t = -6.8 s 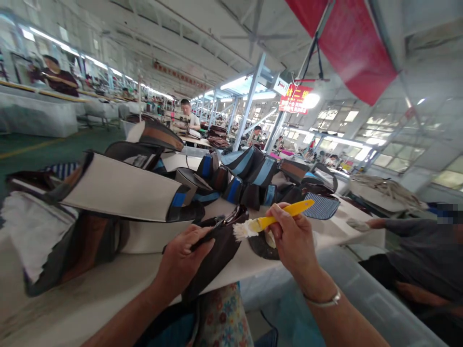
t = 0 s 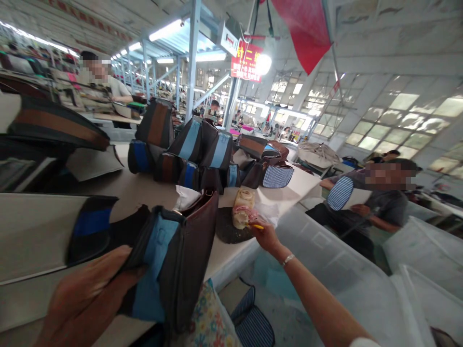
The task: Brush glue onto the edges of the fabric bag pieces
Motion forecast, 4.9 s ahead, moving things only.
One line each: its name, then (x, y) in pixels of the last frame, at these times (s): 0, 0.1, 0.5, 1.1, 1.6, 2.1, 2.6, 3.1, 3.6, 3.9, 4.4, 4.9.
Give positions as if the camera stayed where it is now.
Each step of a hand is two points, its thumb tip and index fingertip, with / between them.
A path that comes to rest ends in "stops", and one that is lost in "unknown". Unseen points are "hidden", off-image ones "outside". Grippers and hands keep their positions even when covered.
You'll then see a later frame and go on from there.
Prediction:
yellow glue brush: (255, 227) (259, 218) (269, 217) (214, 217) (241, 230) (222, 251) (229, 222) (214, 223) (241, 203) (247, 225) (241, 238) (201, 217)
dark bag piece with light blue stripe: hidden (177, 244) (187, 242) (183, 267) (184, 273) (179, 277) (186, 272) (183, 281) (181, 265) (163, 265) (165, 259) (150, 327)
right hand: (249, 226)/(248, 224) (254, 216)/(251, 218) (269, 210)/(267, 222) (209, 211)/(213, 223) (222, 233)/(224, 238) (216, 254)/(218, 256) (213, 224)/(216, 233) (204, 230)/(219, 240) (221, 205)/(227, 216) (250, 211)/(249, 222) (249, 224)/(247, 230) (198, 196)/(198, 208)

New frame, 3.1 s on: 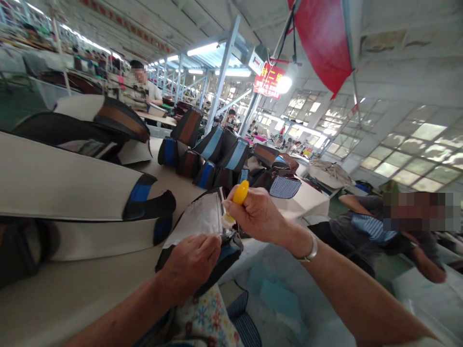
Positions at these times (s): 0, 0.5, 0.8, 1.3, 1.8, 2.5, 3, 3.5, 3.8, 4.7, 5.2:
yellow glue brush: (236, 200) (258, 188) (259, 207) (252, 218) (232, 191) (231, 176) (272, 211) (305, 240) (295, 240) (297, 239) (234, 229)
dark bag piece with light blue stripe: (206, 241) (204, 232) (189, 231) (192, 226) (188, 257) (186, 252) (203, 204) (204, 215) (215, 212) (209, 221) (193, 230)
left hand: (216, 246)/(220, 244) (203, 231)/(204, 226) (170, 231)/(167, 234) (193, 225)/(190, 219) (192, 213)/(199, 206) (188, 208)/(195, 204) (199, 159)/(203, 156) (213, 162)/(213, 163) (213, 179)/(211, 175) (205, 239)/(199, 247) (187, 262)/(189, 243)
right hand: (229, 204)/(238, 214) (244, 187)/(246, 197) (263, 197)/(260, 206) (260, 208)/(257, 215) (234, 176)/(230, 186) (226, 168)/(222, 177) unknown

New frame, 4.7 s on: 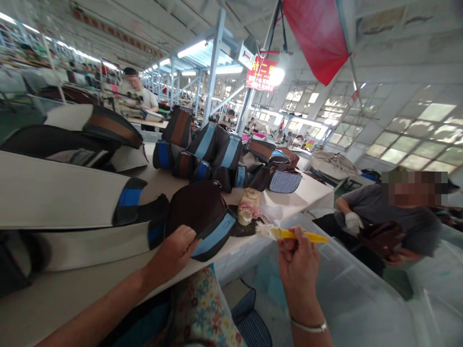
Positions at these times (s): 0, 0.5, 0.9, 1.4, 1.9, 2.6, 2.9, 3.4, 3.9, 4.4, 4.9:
yellow glue brush: (291, 234) (226, 228) (234, 213) (222, 219) (224, 219) (203, 228) (213, 222) (212, 215) (210, 211) (203, 214) (218, 233)
dark bag piece with light blue stripe: (201, 222) (184, 232) (186, 233) (184, 235) (182, 238) (182, 240) (182, 237) (179, 237) (178, 237) (184, 240) (173, 255)
left hand: (198, 241)/(193, 250) (178, 266)/(180, 246) (192, 236)/(183, 246) (188, 234)/(180, 244) (186, 237)/(185, 244) (185, 241)/(191, 237) (190, 246)/(197, 240) (191, 246)/(197, 241) (191, 246)/(196, 241) (192, 243)/(191, 252) (162, 232)/(159, 231)
right hand: (298, 227)/(295, 233) (234, 223)/(232, 236) (236, 206)/(238, 209) (213, 217)/(211, 218) (218, 220)/(216, 223) (198, 234)/(196, 234) (204, 225)/(203, 227) (202, 218)/(211, 224) (191, 213)/(200, 219) (196, 211)/(203, 219) (223, 216)/(224, 230)

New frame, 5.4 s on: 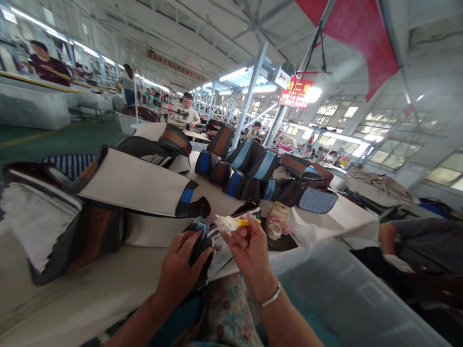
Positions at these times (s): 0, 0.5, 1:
yellow glue brush: (237, 223) (250, 211) (241, 221)
left hand: (207, 249)/(203, 232) (216, 232)/(218, 223) (215, 231)/(217, 226)
right hand: (250, 213)/(246, 225) (248, 200)/(251, 208) (236, 211)/(237, 217)

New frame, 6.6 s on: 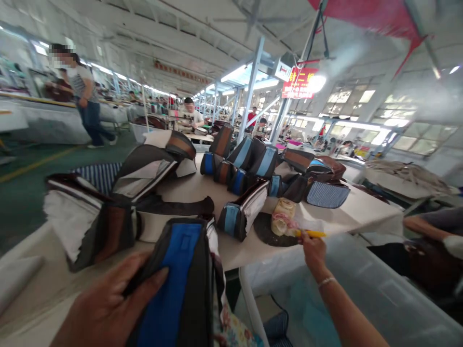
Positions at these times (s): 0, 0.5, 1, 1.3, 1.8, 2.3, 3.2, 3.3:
yellow glue brush: (307, 233) (275, 190) (238, 200) (251, 202) (268, 179) (239, 197) (230, 202) (218, 205)
large beige-sided bag piece with royal blue stripe: hidden (205, 289) (203, 283) (205, 283) (213, 281) (211, 283) (209, 288) (207, 288)
right hand: (301, 224)/(300, 235) (264, 184)/(265, 193) (232, 200)/(238, 211) (243, 201)/(248, 211) (247, 182)/(252, 194) (226, 206)/(241, 213) (220, 220)/(238, 221) (220, 221)/(238, 221)

